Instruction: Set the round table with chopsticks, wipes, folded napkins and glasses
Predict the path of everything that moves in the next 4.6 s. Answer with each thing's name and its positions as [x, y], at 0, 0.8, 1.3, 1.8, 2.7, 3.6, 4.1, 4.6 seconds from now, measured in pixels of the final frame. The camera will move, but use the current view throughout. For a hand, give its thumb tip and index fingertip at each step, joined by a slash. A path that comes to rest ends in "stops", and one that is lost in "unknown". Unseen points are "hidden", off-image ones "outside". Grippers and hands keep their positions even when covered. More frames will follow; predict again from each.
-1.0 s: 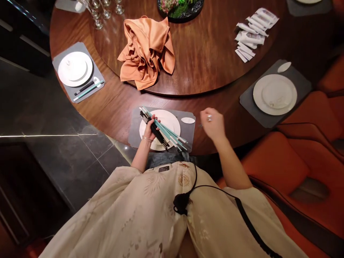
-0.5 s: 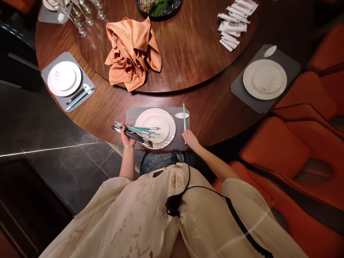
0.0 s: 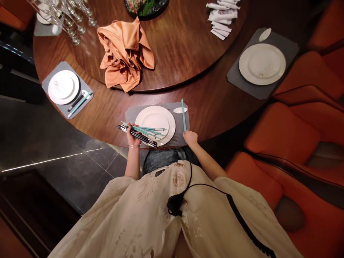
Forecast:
bundle of teal and black chopsticks: [141, 134] [153, 128] [160, 128] [168, 124] [152, 123] [134, 132] [138, 132] [143, 131]
pair of black chopsticks: hidden hidden hidden hidden [198, 93] [179, 122] stops
left hand: [130, 124]/[130, 123] [141, 117]/[141, 113] [150, 114]/[149, 112] [161, 111]/[162, 114] [139, 115]/[140, 112] [121, 126]/[122, 123] [125, 125]/[127, 122] [130, 122]/[133, 121]
right hand: [184, 133]/[187, 134] [170, 135]/[169, 136] [205, 111]/[204, 112] [156, 115]/[158, 114] [197, 67]/[194, 77] [180, 132]/[180, 128] [179, 133]/[181, 131] [179, 133]/[182, 131]

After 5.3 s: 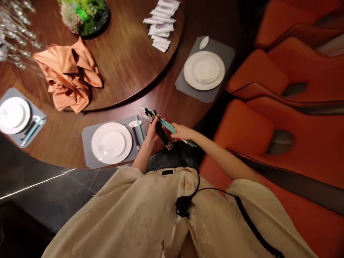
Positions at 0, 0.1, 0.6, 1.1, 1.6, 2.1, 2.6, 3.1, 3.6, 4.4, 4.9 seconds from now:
bundle of teal and black chopsticks: [162, 128] [179, 124] [215, 101] [233, 62] [231, 36] [230, 33] [223, 33] [221, 30] [214, 55] [209, 68] [216, 60]
pair of teal chopsticks: hidden hidden hidden hidden hidden hidden [194, 36] [197, 29] outside [210, 52] [209, 50]
left hand: [158, 115]/[160, 116] [176, 111]/[177, 112] [223, 91]/[217, 92] [243, 56]/[239, 57] [241, 30]/[237, 29] [236, 24]/[230, 26] [231, 22]/[225, 25] [230, 20]/[223, 23] [210, 45]/[204, 51] [200, 62]/[197, 63] [206, 50]/[200, 55]
right hand: [172, 138]/[169, 131] [187, 132]/[184, 128] [215, 108]/[212, 107] [223, 39]/[218, 47] [201, 29]/[203, 33] [198, 33]/[197, 33] [183, 24]/[183, 28] [192, 28]/[193, 27] outside [227, 53]/[223, 54] [226, 53]/[223, 52]

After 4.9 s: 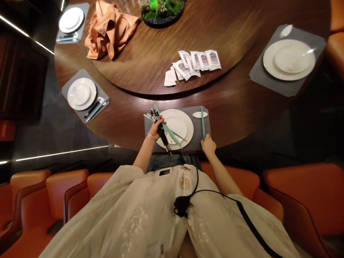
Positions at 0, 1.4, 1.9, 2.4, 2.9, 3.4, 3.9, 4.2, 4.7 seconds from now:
bundle of teal and black chopsticks: [163, 131] [173, 131] [158, 130] [151, 135] [153, 133] [154, 133] [161, 133] [191, 131] [287, 124]
pair of black chopsticks: hidden [171, 125] [217, 99] [195, 127] [197, 127] [197, 127] [199, 130] stops
left hand: [164, 117]/[162, 116] [170, 116]/[173, 117] [156, 117]/[157, 120] [147, 122]/[149, 124] [150, 121]/[152, 122] [151, 120]/[153, 123] [158, 120]/[160, 121] [189, 117]/[191, 118] [292, 113]/[293, 112]
right hand: [203, 140]/[205, 138] [167, 109]/[168, 114] [228, 92]/[223, 103] [196, 140]/[193, 140] [195, 139]/[198, 138] [199, 139]/[200, 138] [221, 138]/[222, 138] [228, 139]/[225, 138] [306, 119]/[303, 121]

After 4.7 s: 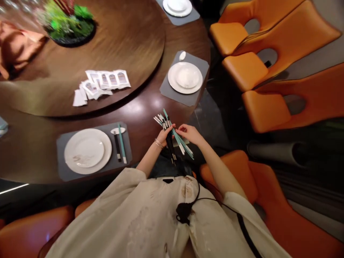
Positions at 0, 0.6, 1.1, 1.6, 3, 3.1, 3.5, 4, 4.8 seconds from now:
bundle of teal and black chopsticks: [171, 135] [196, 96] [182, 82] [190, 80] [195, 70] [195, 70] [196, 71] [188, 83] [186, 90]
pair of teal chopsticks: hidden [205, 93] [191, 55] [189, 62] [193, 59] stops
pair of black chopsticks: hidden hidden hidden hidden hidden hidden [180, 78] [188, 14] [191, 42]
left hand: [172, 126]/[174, 125] [196, 87]/[197, 87] [176, 77]/[176, 77] [180, 79]/[180, 75] [184, 68]/[182, 67] [184, 68]/[182, 67] [183, 71]/[183, 66] [176, 84]/[177, 78] [176, 92]/[175, 86]
right hand: [176, 132]/[177, 133] [208, 91]/[207, 92] [203, 60]/[201, 62] [201, 66]/[199, 67] [181, 76]/[181, 77] [180, 77]/[179, 80] [161, 70]/[165, 73] outside [188, 39]/[190, 45]

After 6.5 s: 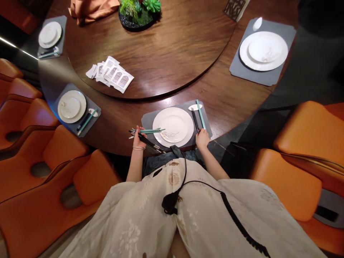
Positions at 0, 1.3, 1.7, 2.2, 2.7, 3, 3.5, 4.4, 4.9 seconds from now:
bundle of teal and black chopsticks: [145, 137] [241, 127] [301, 100] [324, 41] [324, 14] [320, 17] [319, 6] [323, 6] [318, 7]
left hand: [138, 129]/[139, 124] [242, 109]/[245, 107] [306, 90]/[307, 85] [329, 32]/[328, 30] [321, 3]/[316, 1] [314, 8]/[308, 6] outside outside outside
right hand: [199, 133]/[200, 131] [272, 117]/[261, 118] [320, 96]/[305, 103] outside/[329, 45] outside/[328, 2] outside outside outside/[296, 2] outside

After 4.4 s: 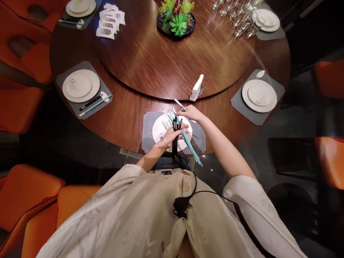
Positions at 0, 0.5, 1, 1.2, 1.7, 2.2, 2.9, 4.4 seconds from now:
bundle of teal and black chopsticks: [178, 134] [182, 134] [161, 132] [158, 134] [156, 136] [154, 134] [164, 135] [171, 130]
pair of teal chopsticks: [186, 110] [192, 111] [255, 118] [211, 120] [199, 127] [200, 128] [203, 127] [203, 131]
left hand: [185, 131]/[188, 126] [187, 130]/[190, 126] [164, 125]/[163, 119] [159, 128]/[158, 121] [156, 129]/[155, 122] [155, 127]/[154, 119] [166, 125]/[166, 120] [174, 122]/[172, 128]
right hand: [176, 113]/[182, 117] [184, 114]/[188, 117] [251, 108]/[242, 117] [209, 127]/[208, 129] [198, 139]/[200, 138] [200, 142]/[201, 137] [197, 131]/[198, 127] unknown

